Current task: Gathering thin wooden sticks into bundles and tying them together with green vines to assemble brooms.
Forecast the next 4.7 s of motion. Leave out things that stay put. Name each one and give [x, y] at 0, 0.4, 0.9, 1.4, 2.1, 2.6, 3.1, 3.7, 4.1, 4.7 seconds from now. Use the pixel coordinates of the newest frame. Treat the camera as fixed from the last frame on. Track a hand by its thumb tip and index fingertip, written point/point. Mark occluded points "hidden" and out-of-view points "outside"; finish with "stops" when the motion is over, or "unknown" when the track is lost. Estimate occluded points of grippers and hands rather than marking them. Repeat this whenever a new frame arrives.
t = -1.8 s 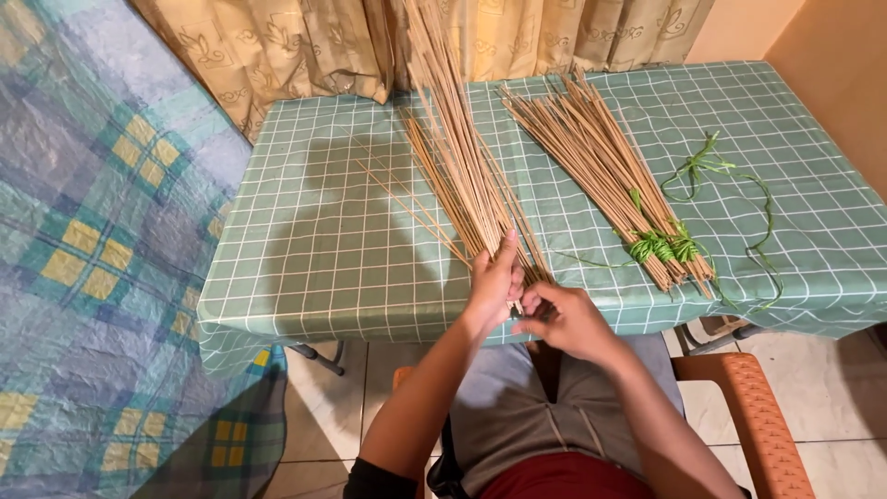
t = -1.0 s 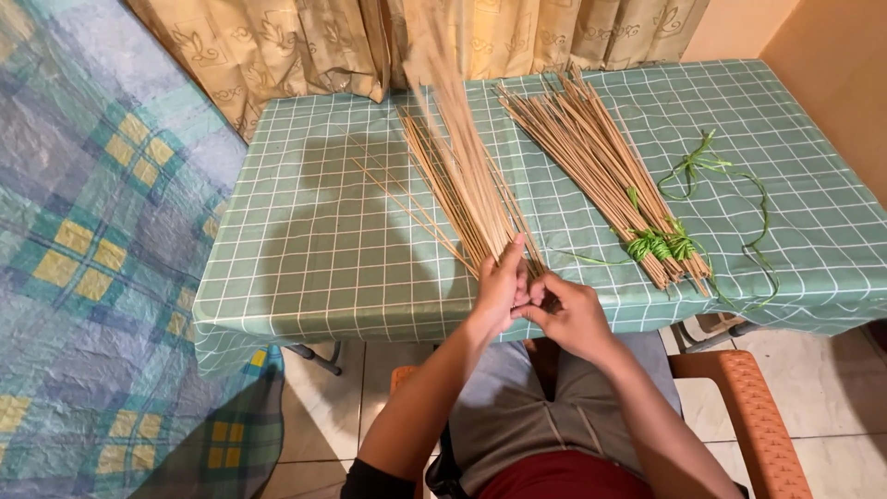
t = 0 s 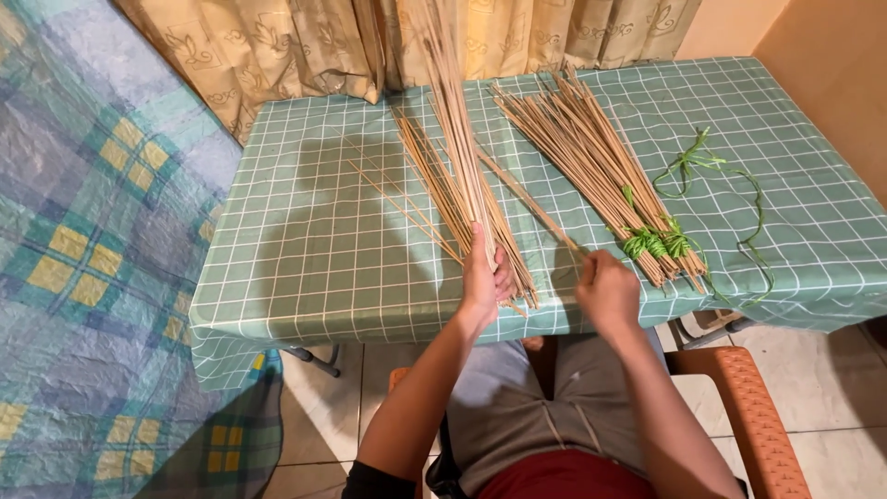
bundle of long thin wooden sticks: [460, 146] [448, 138] [449, 149] [434, 145] [413, 143] [421, 146] [445, 143] [453, 145] [445, 152] [578, 118]
few thin wooden sticks: [527, 201] [551, 183] hidden hidden hidden hidden hidden hidden hidden hidden
few thin wooden sticks: hidden hidden hidden hidden hidden [501, 203] [542, 181] hidden hidden hidden
left hand: [469, 226]/[498, 262] [476, 222]/[500, 254] [510, 227]/[507, 255] [503, 230]/[492, 266] [486, 220]/[474, 256] [487, 223]/[476, 258] [502, 225]/[491, 265] [516, 235]/[506, 258] [510, 224]/[503, 262] [574, 296]/[565, 292]
right hand: [586, 267]/[587, 267] [566, 266]/[558, 268] [503, 305]/[505, 305] [509, 316]/[520, 310] [526, 282]/[539, 269] [552, 269]/[555, 270] [587, 260]/[580, 260] [509, 301]/[504, 307] [513, 286]/[521, 290] [547, 219]/[549, 206]

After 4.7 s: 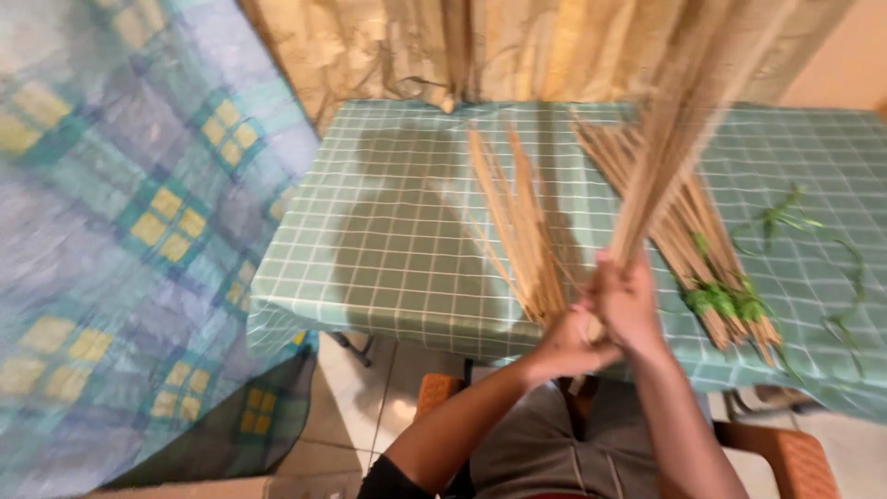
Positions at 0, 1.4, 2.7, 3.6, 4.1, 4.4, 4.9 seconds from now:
bundle of long thin wooden sticks: [663, 159] [735, 240] [610, 220] [541, 178] [531, 157] [568, 170] [556, 193]
loose pile of thin wooden sticks: [523, 233] [541, 227] [621, 259] stops
left hand: [626, 341]/[616, 335] [502, 191]/[503, 203] [629, 247]/[629, 277] [601, 232]/[577, 268] [612, 244]/[587, 287] [613, 248]/[597, 266] [570, 256]/[561, 287]
right hand: [610, 256]/[614, 243] [688, 272]/[689, 272] [593, 307]/[668, 247] [559, 362]/[575, 355] [601, 321]/[584, 328] [570, 317]/[559, 341] [553, 349]/[556, 341]

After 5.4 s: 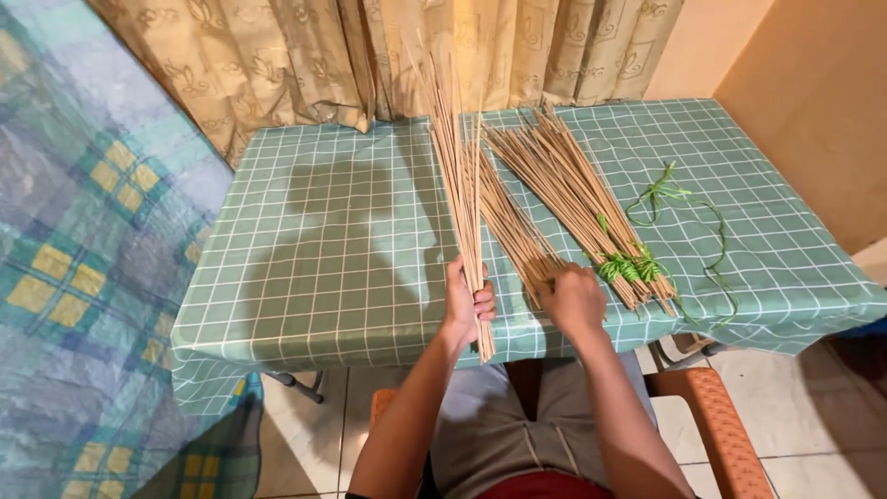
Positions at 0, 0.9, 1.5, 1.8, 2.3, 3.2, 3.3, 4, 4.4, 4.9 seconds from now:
bundle of long thin wooden sticks: [463, 201] [454, 202] [457, 200] [432, 197] [420, 193] [430, 191] [430, 189] [399, 181] [408, 198] [412, 193]
left hand: [458, 254]/[483, 275] [450, 252]/[478, 272] [452, 251]/[481, 273] [458, 241]/[473, 262] [469, 240]/[468, 270] [469, 247]/[468, 276] [469, 246]/[468, 273] [462, 239]/[461, 270] [465, 245]/[461, 279] [468, 252]/[462, 282]
right hand: [540, 291]/[548, 285] [581, 263]/[584, 262] [635, 255]/[666, 246] [513, 312]/[510, 286] [497, 326]/[490, 319] [569, 276]/[572, 276] [578, 273]/[577, 273] [484, 335]/[489, 335] [542, 289]/[551, 280] [568, 301]/[570, 273]

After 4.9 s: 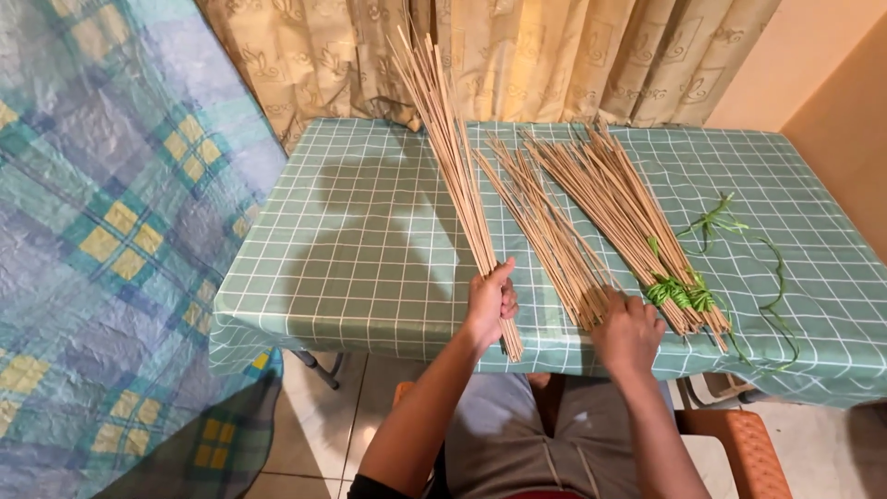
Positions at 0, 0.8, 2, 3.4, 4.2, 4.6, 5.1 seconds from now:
left hand: [511, 259]/[501, 288] [512, 261]/[506, 289] [507, 251]/[494, 281] [499, 252]/[502, 292] [486, 252]/[495, 289] [488, 254]/[497, 291] [492, 256]/[501, 294]
right hand: [605, 322]/[610, 294] [595, 311]/[589, 297] [568, 317]/[573, 312] [544, 327]/[537, 321] [577, 327]/[587, 320] stops

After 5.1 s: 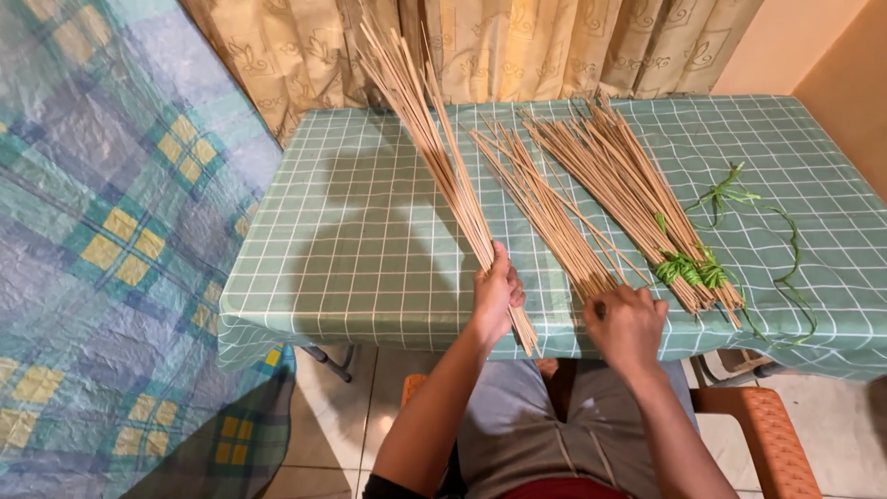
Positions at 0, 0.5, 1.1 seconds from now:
bundle of long thin wooden sticks: [457, 194] [447, 197] [418, 206]
left hand: [495, 241]/[506, 280] [494, 240]/[505, 279] [485, 241]/[495, 258]
right hand: [588, 305]/[595, 305] [566, 311]/[567, 318] [552, 323]/[547, 320]

